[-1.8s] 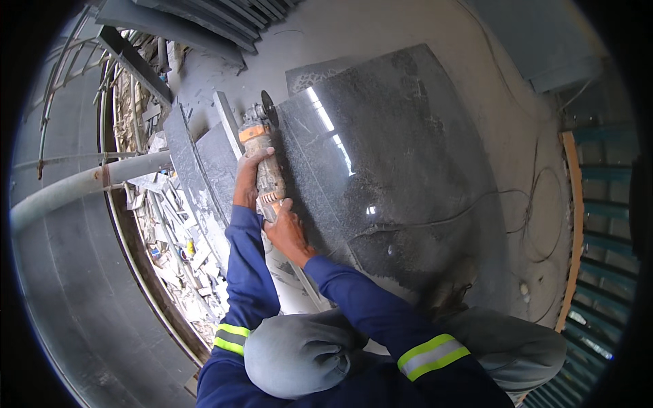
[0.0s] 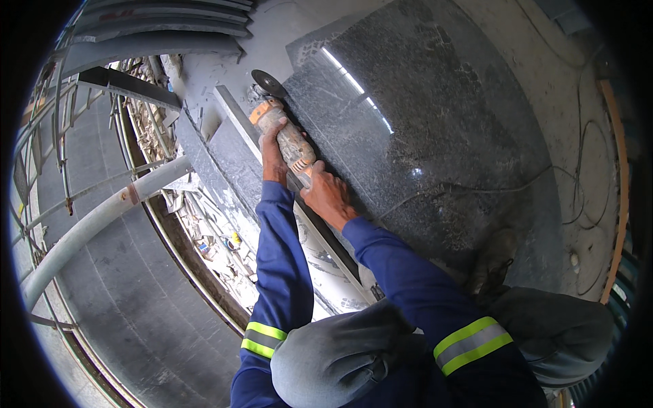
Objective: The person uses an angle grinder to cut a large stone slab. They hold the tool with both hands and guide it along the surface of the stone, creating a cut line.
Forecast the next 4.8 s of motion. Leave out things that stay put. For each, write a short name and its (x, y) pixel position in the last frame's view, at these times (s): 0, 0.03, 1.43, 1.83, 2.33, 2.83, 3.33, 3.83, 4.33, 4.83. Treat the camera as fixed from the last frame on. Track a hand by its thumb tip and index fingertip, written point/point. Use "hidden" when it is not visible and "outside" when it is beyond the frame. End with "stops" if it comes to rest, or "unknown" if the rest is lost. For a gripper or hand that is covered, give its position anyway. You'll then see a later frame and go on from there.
left hand: (283, 120)/(288, 120) (283, 120)/(288, 120) (293, 117)/(296, 117) (293, 120)/(296, 121) (288, 108)/(293, 110) (297, 120)/(298, 121) (289, 113)/(293, 113) (294, 119)/(297, 120) stops
right hand: (308, 189)/(319, 174) (308, 189)/(319, 174) (318, 186)/(327, 170) (317, 189)/(329, 172) (313, 177)/(323, 160) (320, 191)/(330, 174) (314, 182)/(325, 165) (318, 190)/(327, 171) stops

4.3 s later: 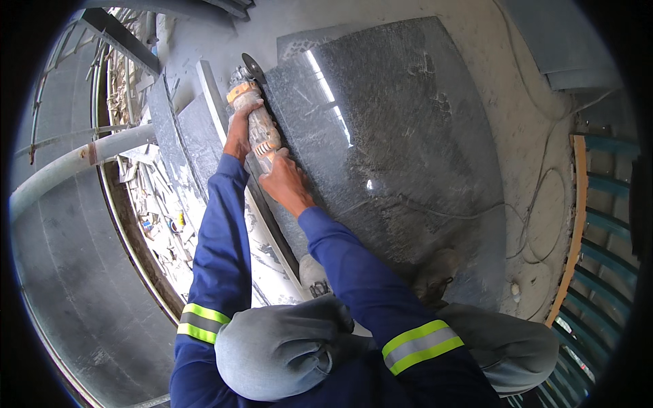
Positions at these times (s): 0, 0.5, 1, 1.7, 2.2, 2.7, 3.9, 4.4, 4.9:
right hand: (270, 175)/(282, 159) (271, 178)/(283, 163) (273, 185)/(285, 169) (272, 182)/(284, 166) (273, 185)/(284, 170) (262, 169)/(273, 155) (264, 172)/(276, 158) (271, 187)/(282, 174) (266, 175)/(277, 161)

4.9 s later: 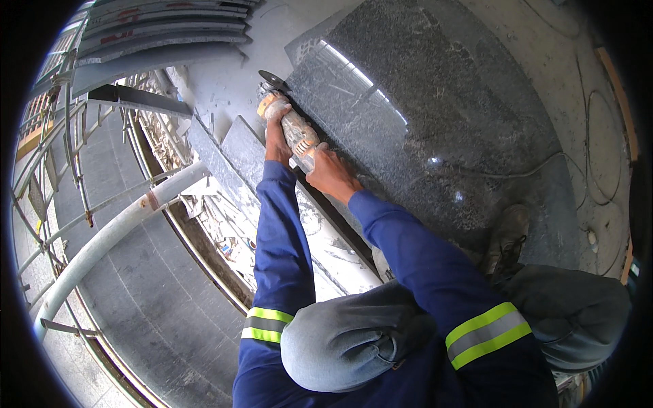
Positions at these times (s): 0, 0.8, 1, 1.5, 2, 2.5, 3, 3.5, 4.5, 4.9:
orange angle grinder: (288, 122) (293, 133) (294, 133) (291, 128) (289, 129) (295, 134) (292, 131) (291, 128) (297, 136) (291, 124)
left hand: (289, 107)/(294, 108) (294, 117)/(299, 119) (295, 117)/(300, 119) (292, 111)/(297, 113) (291, 112)/(296, 113) (298, 119)/(302, 122) (295, 114)/(300, 118) (292, 112)/(298, 114) (298, 121)/(302, 120) (293, 110)/(298, 113)
right hand: (316, 172)/(324, 156) (325, 185)/(331, 170) (325, 185)/(332, 170) (320, 177)/(329, 161) (319, 178)/(327, 161) (326, 188)/(334, 173) (323, 183)/(333, 165) (322, 177)/(328, 161) (327, 189)/(337, 170) (323, 177)/(327, 160)

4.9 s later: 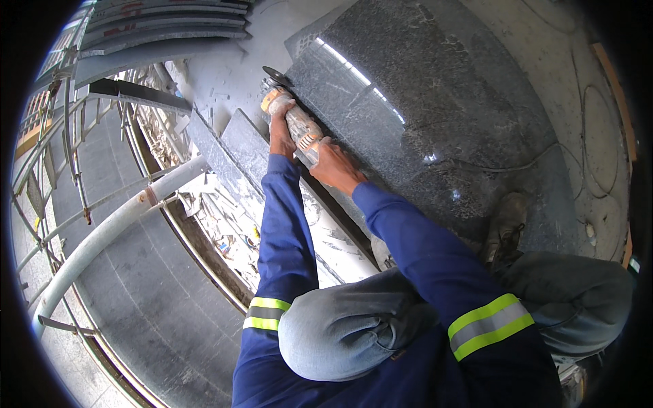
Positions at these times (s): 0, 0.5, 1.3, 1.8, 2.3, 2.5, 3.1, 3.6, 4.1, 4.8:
orange angle grinder: (292, 116) (297, 128) (293, 120) (299, 131) (292, 122) (292, 120) (300, 133) (296, 123) (302, 129) (302, 129)
left hand: (293, 103)/(298, 106) (298, 113)/(303, 115) (294, 103)/(297, 105) (300, 114)/(304, 116) (293, 105)/(297, 106) (294, 102)/(298, 104) (302, 116)/(305, 117) (299, 108)/(302, 110) (303, 111)/(305, 113) (307, 115)/(309, 117)
right hand: (323, 167)/(327, 151) (327, 179)/(334, 161) (319, 167)/(328, 149) (331, 182)/(336, 166) (321, 170)/(328, 154) (319, 166)/(326, 153) (329, 185)/(336, 169) (325, 176)/(335, 155) (326, 179)/(338, 161) (332, 184)/(343, 165)

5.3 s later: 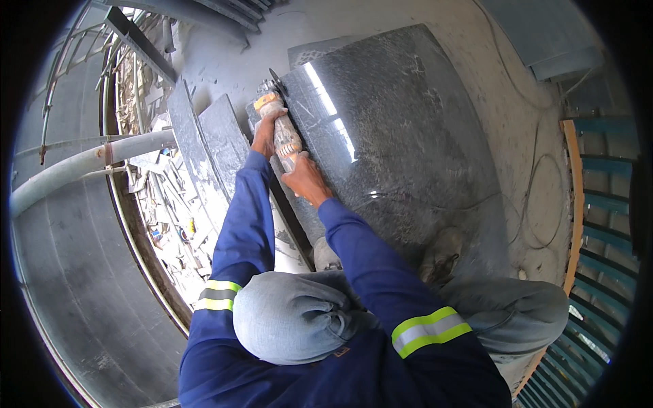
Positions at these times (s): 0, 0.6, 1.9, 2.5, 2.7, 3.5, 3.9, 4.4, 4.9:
orange angle grinder: (278, 123) (279, 135) (279, 135) (277, 132) (278, 133) (279, 126) (280, 138) stops
left hand: (286, 111)/(286, 114) (286, 120)/(287, 124) (285, 121)/(287, 125) (283, 116)/(284, 120) (285, 120)/(287, 123) (283, 113)/(285, 116) (286, 124)/(288, 127) stops
right hand: (290, 175)/(302, 162) (290, 188)/(304, 174) (291, 189)/(304, 172) (289, 182)/(298, 168) (294, 187)/(303, 172) (291, 178)/(302, 163) (296, 192)/(308, 172) stops

